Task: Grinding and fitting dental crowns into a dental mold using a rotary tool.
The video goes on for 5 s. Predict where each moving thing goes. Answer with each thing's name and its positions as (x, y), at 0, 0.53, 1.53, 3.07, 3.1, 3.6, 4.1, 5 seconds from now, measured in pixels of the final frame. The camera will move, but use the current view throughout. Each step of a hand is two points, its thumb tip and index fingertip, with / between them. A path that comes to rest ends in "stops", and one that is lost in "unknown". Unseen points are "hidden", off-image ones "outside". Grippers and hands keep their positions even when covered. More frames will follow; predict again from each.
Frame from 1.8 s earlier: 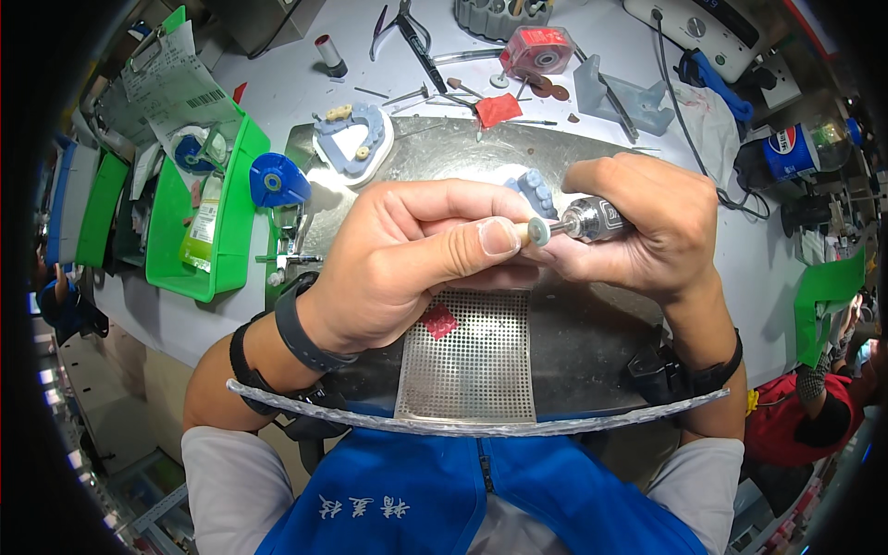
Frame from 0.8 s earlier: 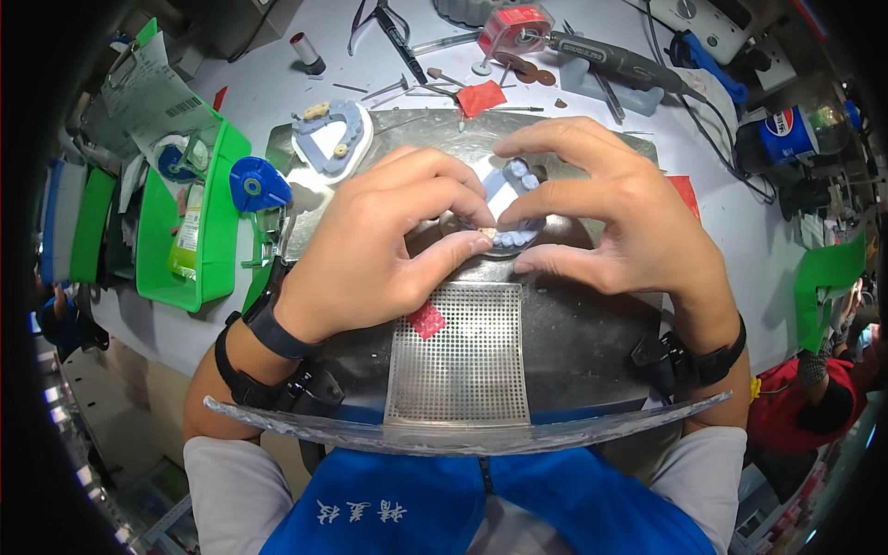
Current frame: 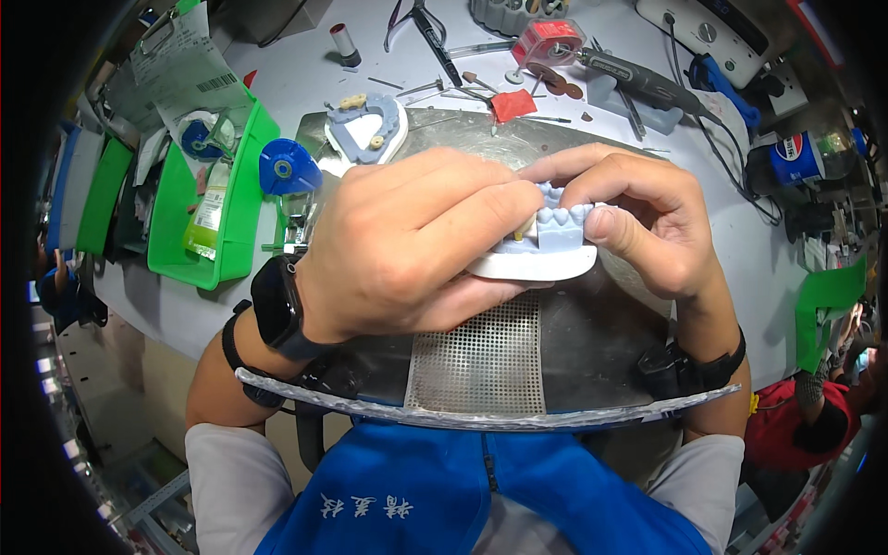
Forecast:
blue dental model with a full row of teeth: (541, 243) (533, 232) (533, 206) (190, 184) (192, 201) (195, 209) (200, 208) (209, 207)
blue dental model with implant posts: (365, 132) (365, 132) (365, 132) (365, 132) (365, 132) (365, 132) (386, 139) (407, 194)
ivory dental crown: (524, 225) (522, 211) (585, 223) hidden hidden (203, 191) hidden hidden
small yellowish dental piece: (352, 101) (352, 101) (352, 101) (352, 101) (352, 101) (352, 101) (376, 105) (440, 124)
left hand: (495, 267)/(530, 199) (500, 261)/(543, 168) (481, 221)/(535, 144) (220, 219)/(196, 144) (208, 233)/(186, 168) (211, 239)/(208, 161) (235, 202)/(233, 157) (412, 283)/(433, 224)
right hand: (579, 228)/(558, 212) (584, 219)/(560, 202) (577, 197)/(577, 173) (576, 192)/(569, 167) (574, 192)/(567, 169) (514, 140)/(494, 115) (390, 116)/(389, 96) (468, 137)/(470, 123)

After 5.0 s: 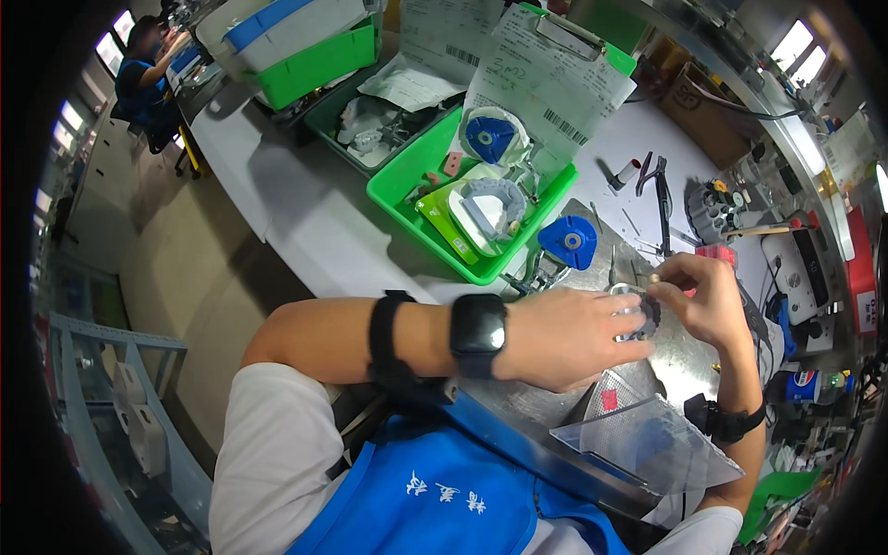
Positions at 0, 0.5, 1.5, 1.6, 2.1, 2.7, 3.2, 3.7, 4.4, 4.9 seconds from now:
blue dental model with implant posts: (633, 315) (637, 320) (637, 320) (637, 320) (637, 320) (648, 341) (650, 353) stops
small yellowish dental piece: (653, 277) (643, 270) (607, 246) hidden hidden hidden hidden hidden hidden hidden
small gray-white dental bridge framework: hidden hidden hidden hidden hidden (657, 311) (664, 325) (667, 332) (664, 330) (662, 327)
left hand: (598, 367)/(637, 341) (404, 182)/(430, 168) (424, 169)/(424, 170) (419, 169)/(417, 170) (420, 161)/(433, 147) (653, 326)/(661, 308) (653, 336)/(669, 318) (649, 336)/(676, 325) (644, 340)/(675, 325) (643, 334)/(674, 318)
right hand: (659, 295)/(662, 285) (669, 337)/(674, 311) (627, 286)/(607, 269) (651, 241)/(633, 208) (673, 329)/(672, 300) (649, 372)/(658, 353) (657, 379)/(663, 365) (658, 378)/(663, 364) (657, 377)/(663, 362) (644, 388)/(664, 365)

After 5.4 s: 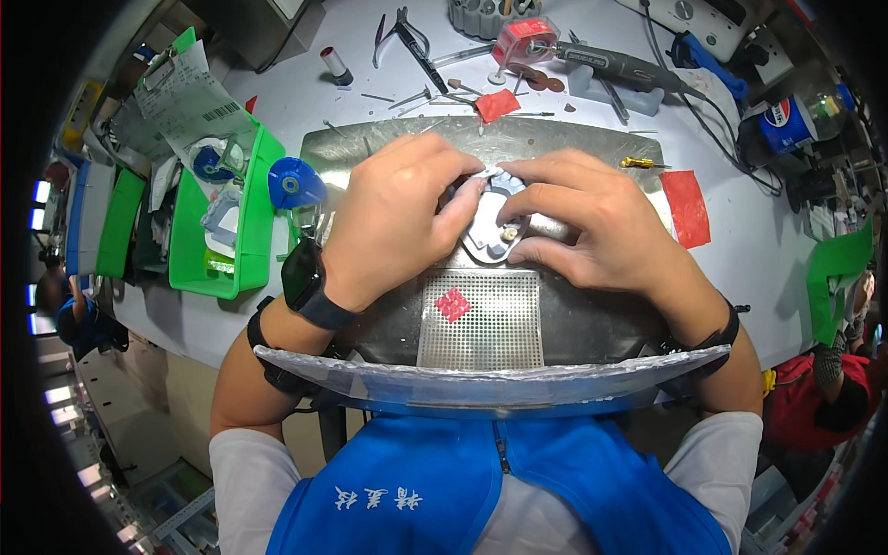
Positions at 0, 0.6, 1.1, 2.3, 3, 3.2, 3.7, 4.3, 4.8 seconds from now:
dark gray rotary handpiece: (620, 67) (620, 67) (620, 67) (620, 67) (611, 70) (621, 62) (573, 47) (637, 92) (616, 133)
blue dental model with implant posts: (493, 219) (497, 219) (509, 227) (497, 208) (506, 222) stops
small gray-white dental bridge framework: (488, 173) (488, 173) (487, 180) (492, 166) (498, 185) (499, 185) stops
grinding wheel bit: (530, 47) (530, 47) (530, 47) (530, 47) (504, 15) (492, 1) outside (395, 88) (426, 74)
left hand: (473, 183)/(472, 168) (469, 189)/(469, 171) (491, 271)/(508, 170) (480, 179)/(483, 160) (494, 194)/(490, 179) (497, 197)/(507, 145) outside (408, 95)/(406, 98) (403, 152)/(409, 140)
right hand: (523, 258)/(518, 217) (522, 257)/(522, 218) (561, 272)/(543, 206) (524, 244)/(524, 209) (605, 89)/(603, 41) (632, 75)/(637, 44) (580, 90)/(583, 51) (642, 124)/(652, 95) (635, 159)/(635, 129)

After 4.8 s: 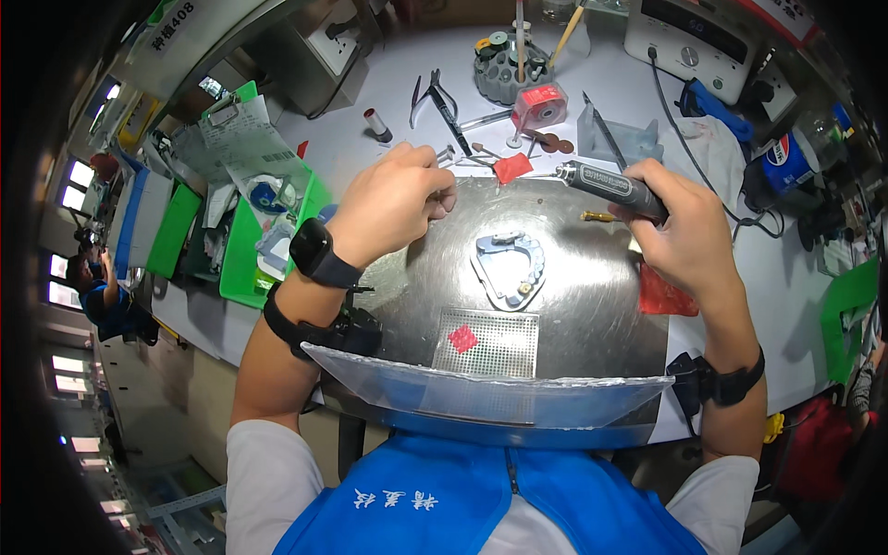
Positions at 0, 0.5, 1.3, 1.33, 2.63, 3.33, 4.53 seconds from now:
dark gray rotary handpiece: (617, 190) (573, 198) (558, 175) (555, 168) (578, 293) (627, 287) (638, 263)
small gray-white dental bridge framework: (505, 239) (505, 239) (505, 239) (505, 239) (518, 223) (523, 255) (487, 224)
thin metal bur: (455, 178) (489, 138) (466, 126) (459, 123) (526, 189) (535, 247) (560, 196)
left hand: (433, 206)/(439, 195) (447, 117)/(466, 116) (522, 154)/(526, 129) (516, 141)/(518, 119) (502, 235)/(502, 220) (504, 253)/(530, 242) (494, 236)/(503, 212)
right hand: (632, 214)/(631, 186) (571, 236)/(576, 174) (577, 224)/(577, 157) (577, 210)/(577, 144) (512, 299)/(532, 231) (584, 291)/(583, 240) (614, 237)/(611, 201)

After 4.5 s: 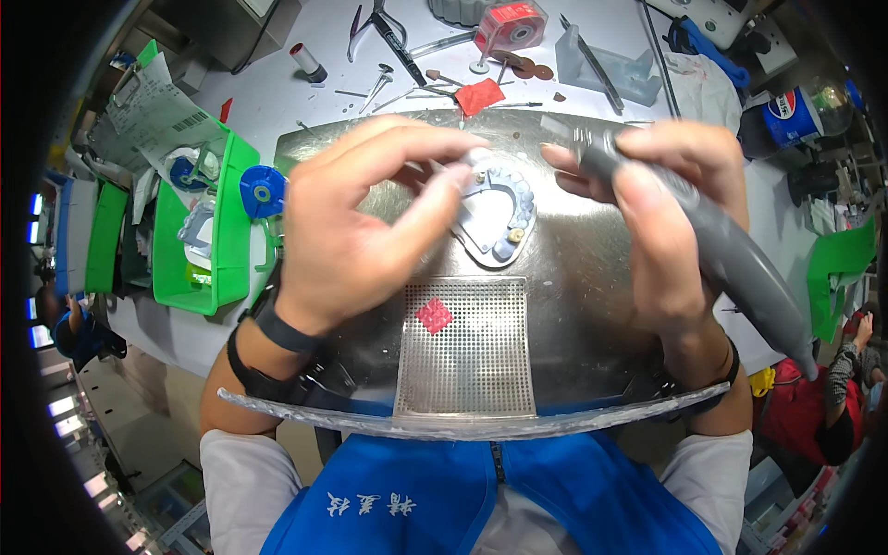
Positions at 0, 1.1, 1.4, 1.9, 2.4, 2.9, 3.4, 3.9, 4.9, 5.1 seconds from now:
dark gray rotary handpiece: (701, 236) (632, 237) (626, 234) (643, 223) (638, 244) (650, 252) (638, 239) (599, 258) (681, 272) (680, 279)
blue dental model with implant posts: (494, 212) (491, 228) (492, 228) (492, 212) (504, 199) (514, 202) (495, 214) (488, 221) hidden hidden
small gray-white dental bridge framework: (447, 169) (477, 179) (476, 180) (479, 169) (474, 215) (481, 210) (479, 177) (469, 182) (506, 193) (513, 206)
thin metal bur: (554, 126) hidden hidden (527, 137) (539, 95) (578, 91) (545, 98) (508, 125) (526, 199) (526, 202)
left hand: (458, 184)/(468, 152) (459, 200)/(467, 163) (460, 217)/(482, 168) (456, 198)/(470, 138) (471, 228)/(505, 163) (467, 219)/(502, 152) (476, 199)/(476, 163) (469, 194)/(466, 171) (496, 221)/(513, 178) (500, 233)/(531, 198)
right hand: (633, 184)/(626, 135) (526, 192)/(531, 170) (527, 188)/(532, 162) (522, 196)/(537, 156) (530, 224)/(567, 168) (542, 234)/(591, 194) (533, 208)/(559, 151) (507, 245)/(525, 170) (615, 275)/(616, 181) (615, 277)/(625, 209)

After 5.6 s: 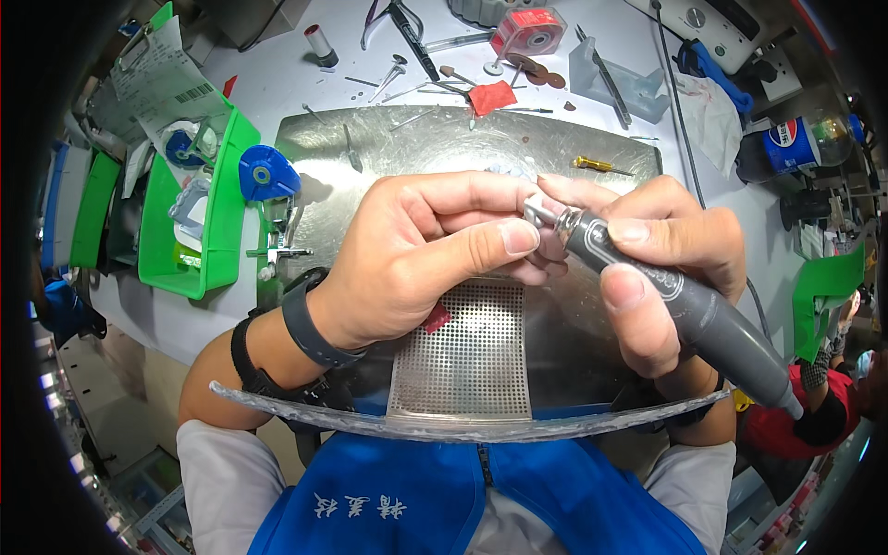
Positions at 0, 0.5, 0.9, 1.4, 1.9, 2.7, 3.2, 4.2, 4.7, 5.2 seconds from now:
dark gray rotary handpiece: (683, 298) (681, 302) (683, 293) (687, 304) (698, 284) (692, 297) (688, 300) (681, 314) (686, 301) (700, 301)
thin metal bur: (544, 212) (531, 219) (545, 218) (542, 231) (557, 193) (551, 215) (530, 247) (525, 245) (536, 223) (566, 210)
left hand: (516, 233)/(551, 214) (518, 233)/(549, 214) (525, 233)/(543, 212) (521, 234)/(544, 213) (518, 232)/(551, 207) (529, 267)/(544, 182) (525, 254)/(535, 166) (527, 262)/(545, 178) (529, 259)/(542, 177) (513, 224)/(550, 196)
right hand: (618, 281)/(637, 226) (603, 286)/(622, 234) (610, 282)/(619, 232) (619, 281)/(629, 230) (637, 260)/(648, 202) (626, 277)/(634, 233) (616, 298)/(618, 255) (607, 313)/(614, 260) (608, 291)/(619, 238) (654, 290)/(672, 226)

